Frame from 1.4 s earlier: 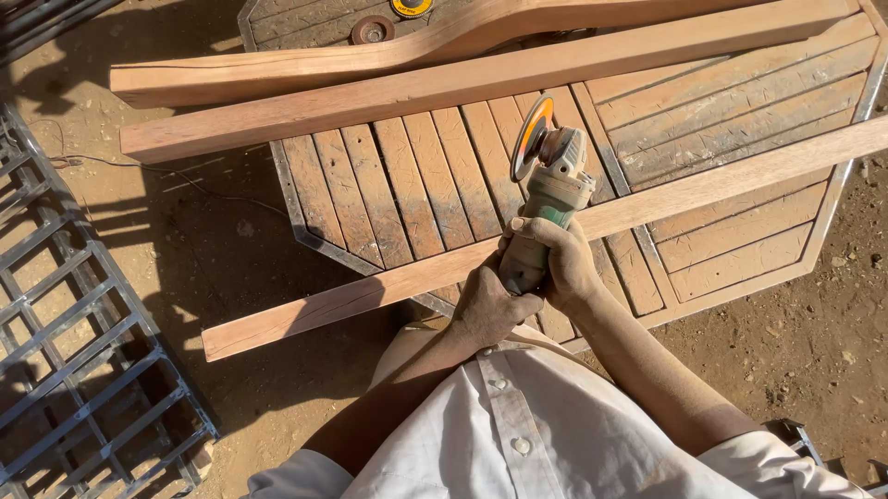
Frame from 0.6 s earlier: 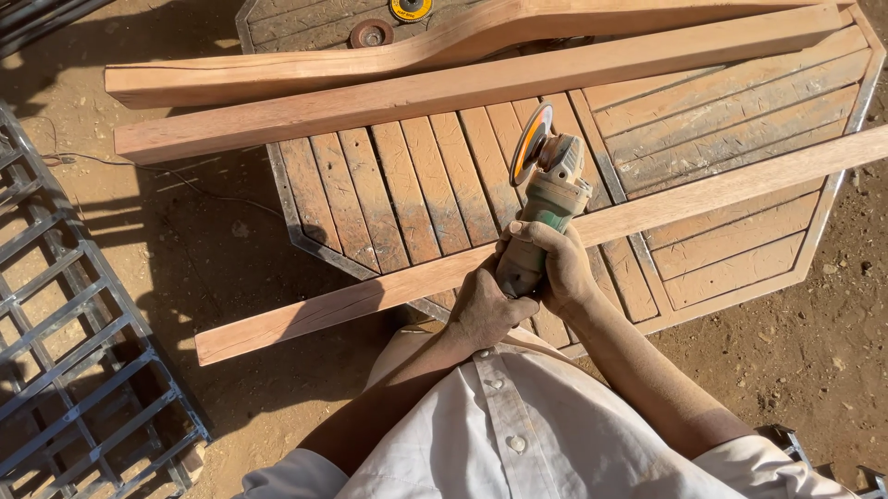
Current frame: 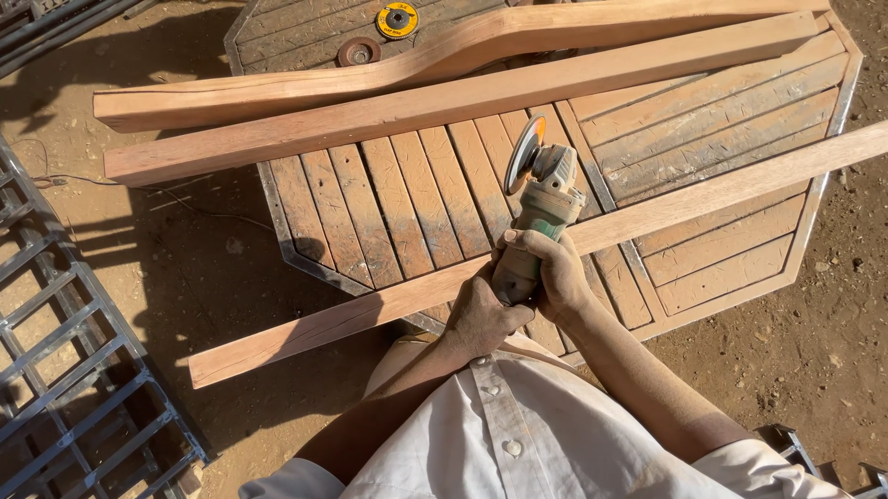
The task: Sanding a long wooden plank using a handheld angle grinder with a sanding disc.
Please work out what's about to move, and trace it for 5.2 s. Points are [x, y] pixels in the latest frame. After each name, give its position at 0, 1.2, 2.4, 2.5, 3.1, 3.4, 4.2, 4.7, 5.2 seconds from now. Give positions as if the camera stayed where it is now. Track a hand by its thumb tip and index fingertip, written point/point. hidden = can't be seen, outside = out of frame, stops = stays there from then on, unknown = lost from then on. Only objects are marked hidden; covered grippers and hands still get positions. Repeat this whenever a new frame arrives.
green angle grinder with orange disc: [538, 226] [539, 227] [538, 229] [539, 229] [540, 225] [541, 210] [531, 240] [521, 249] [521, 292]
left hand: [528, 310]/[514, 295] [527, 312]/[514, 295] [529, 312]/[514, 299] [529, 313]/[513, 300] [529, 314]/[514, 292] [524, 308]/[509, 280] [502, 335]/[478, 314] [494, 342]/[471, 322] [478, 359]/[457, 320]
right hand: [500, 235]/[505, 235] [498, 240]/[506, 233] [499, 241]/[508, 233] [500, 240]/[508, 235] [501, 230]/[502, 240] [500, 221]/[503, 229] [563, 199]/[578, 173] [516, 182]/[533, 164] [511, 264]/[534, 246]

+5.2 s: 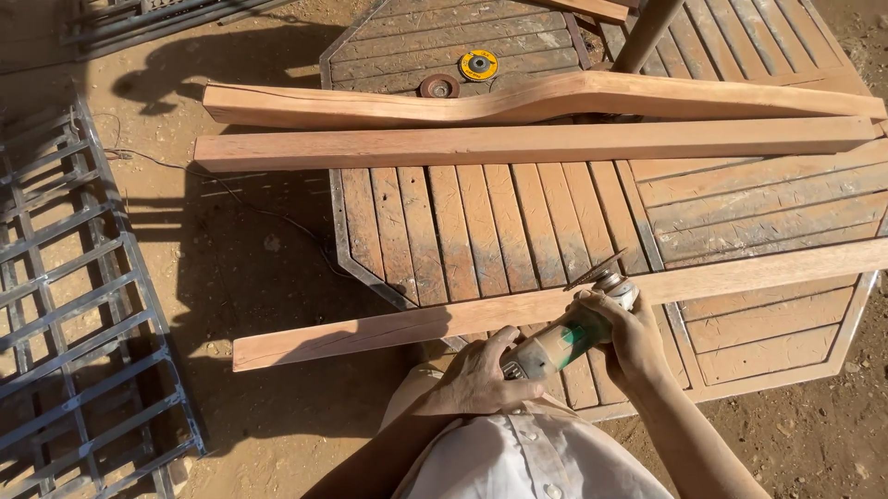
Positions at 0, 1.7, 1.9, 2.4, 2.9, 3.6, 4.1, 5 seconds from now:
green angle grinder with orange disc: [576, 330] hidden hidden [550, 309] stops
long straight wooden plank: [583, 299] [548, 287] [544, 286] [489, 254] [379, 190] [377, 122] [434, 99] [449, 34]
left hand: [538, 387]/[514, 346] [301, 330]/[328, 295] [294, 337]/[316, 305] unknown
right hand: [583, 299]/[605, 286] [615, 270]/[625, 291] [594, 270]/[591, 275] [411, 243]/[408, 255] [184, 192]/[188, 204] [323, 76]/[319, 95] [455, 45]/[446, 64] [333, 142]/[330, 148]

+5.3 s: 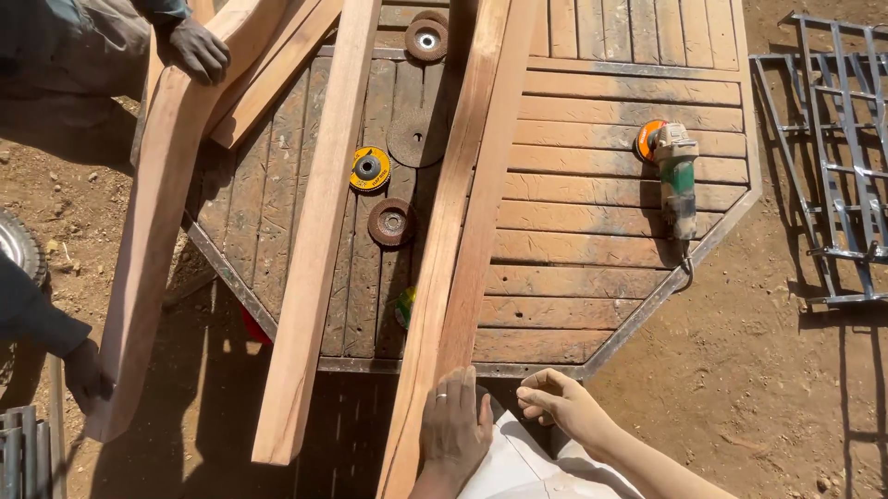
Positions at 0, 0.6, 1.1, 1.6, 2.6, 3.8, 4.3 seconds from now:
green angle grinder with orange disc: [676, 176] [676, 176] [676, 176] [676, 176] [814, 164] [874, 160] outside
long straight wooden plank: [490, 173] [493, 167] [491, 165] [518, 139] [615, 130] [681, 125] [656, 90]
left hand: [482, 394]/[463, 365] [485, 358]/[445, 351] [478, 349]/[445, 352] [520, 353]/[478, 344] [667, 410]/[653, 412] [705, 378]/[662, 378] [665, 230]/[655, 225]
right hand: [521, 390]/[525, 391] [744, 396]/[736, 395] [787, 364]/[777, 365] [766, 257]/[763, 260] [807, 159]/[806, 162] [871, 165]/[862, 170] outside

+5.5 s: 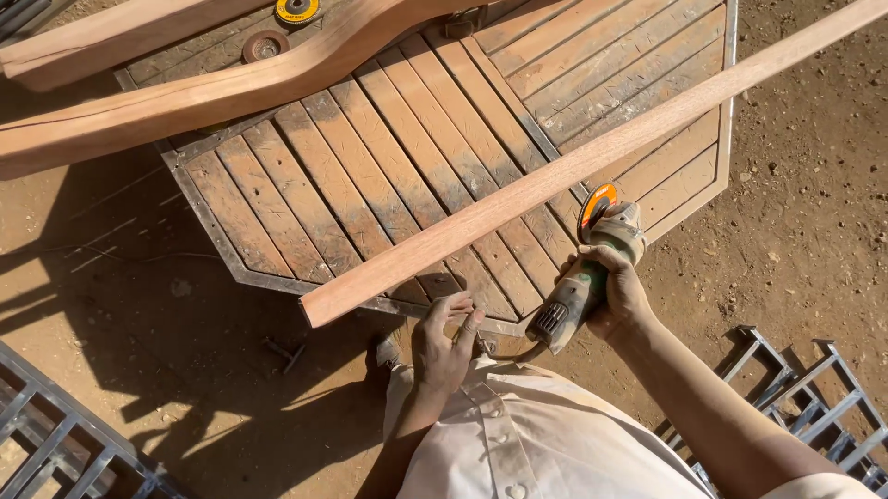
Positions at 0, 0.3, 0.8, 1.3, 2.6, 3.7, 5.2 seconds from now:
green angle grinder with orange disc: [590, 270] [528, 271] [451, 305] [440, 311] [428, 297] [402, 328] [370, 337]
long straight wooden plank: [576, 166] [576, 166] [576, 166] [555, 186] [506, 193] stops
left hand: [485, 312]/[471, 294] [480, 339]/[465, 321] [421, 375]/[406, 371] [280, 300]/[299, 293] [241, 281]/[311, 295] [244, 278]/[304, 289] [253, 269]/[297, 276]
right hand: [576, 252]/[580, 254] [531, 239]/[535, 241] [456, 281]/[467, 286] [431, 311]/[446, 314] [423, 307]/[445, 301] [395, 339]/[427, 326] [367, 348]/[398, 333]

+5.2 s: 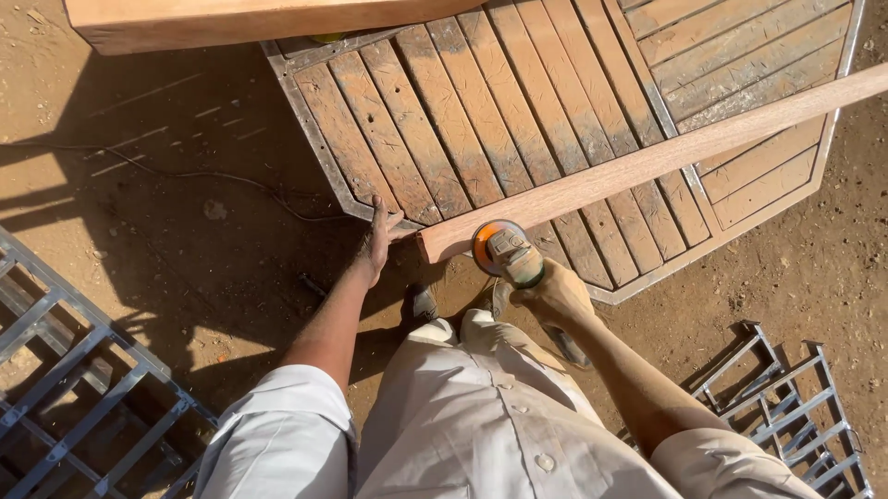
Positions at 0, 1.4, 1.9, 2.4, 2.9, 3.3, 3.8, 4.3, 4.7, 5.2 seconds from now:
green angle grinder with orange disc: [531, 280] [569, 272] [581, 268] [650, 246] [669, 226] [561, 263] [595, 243] [732, 188] [588, 261] [683, 212]
long straight wooden plank: [666, 157] [727, 135] [738, 126] [727, 134] [742, 131] [726, 131] [730, 125] [753, 111] [769, 99] [762, 102]
left hand: [372, 195]/[397, 210] [435, 228]/[410, 241] [437, 220]/[407, 234] [435, 227]/[401, 245] [435, 228]/[418, 250] [429, 230]/[413, 249] [431, 225]/[406, 249] [429, 223]/[397, 250] [437, 216]/[423, 235] [426, 223]/[395, 251]
right hand: [507, 291]/[531, 280] [560, 288]/[568, 273] [566, 283]/[572, 275] [624, 244]/[633, 248] [644, 214]/[654, 224] [546, 274]/[550, 266] [577, 253]/[586, 248] [710, 184]/[713, 185] [590, 270]/[582, 262] [662, 222]/[671, 214]

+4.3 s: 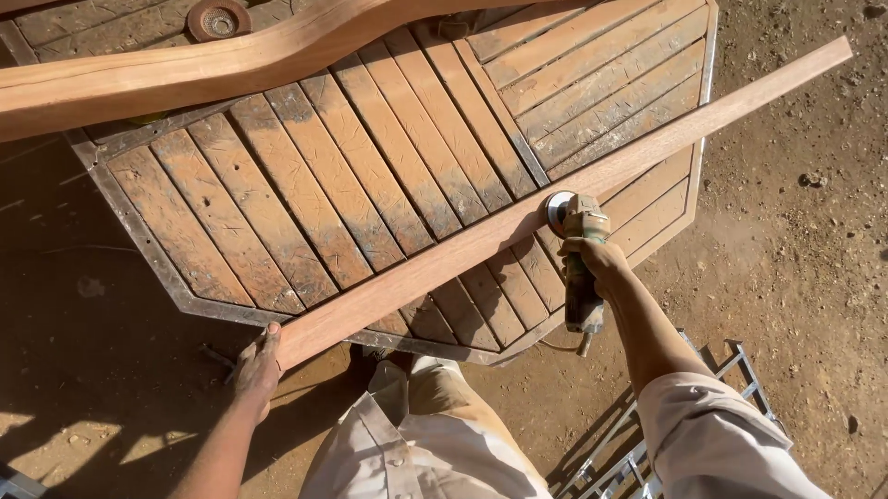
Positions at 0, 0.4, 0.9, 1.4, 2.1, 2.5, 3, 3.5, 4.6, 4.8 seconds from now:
green angle grinder with orange disc: [584, 254] [444, 348] [537, 285] [623, 223] [641, 207] [565, 275] [556, 289] [628, 235] [580, 257] [590, 253]
left hand: [270, 323]/[251, 346] [271, 319]/[272, 332] [268, 322]/[249, 348] [267, 326]/[246, 344] [267, 322]/[248, 344] [262, 323]/[241, 345] [264, 320]/[262, 336] stops
right hand: [562, 252]/[569, 250] [443, 362]/[441, 347] [517, 298]/[527, 286] [601, 222]/[608, 220] [615, 207]/[627, 202] [544, 292]/[555, 281] [536, 302]/[535, 289] [606, 239]/[611, 236] [554, 257]/[559, 257] [566, 243]/[579, 252]

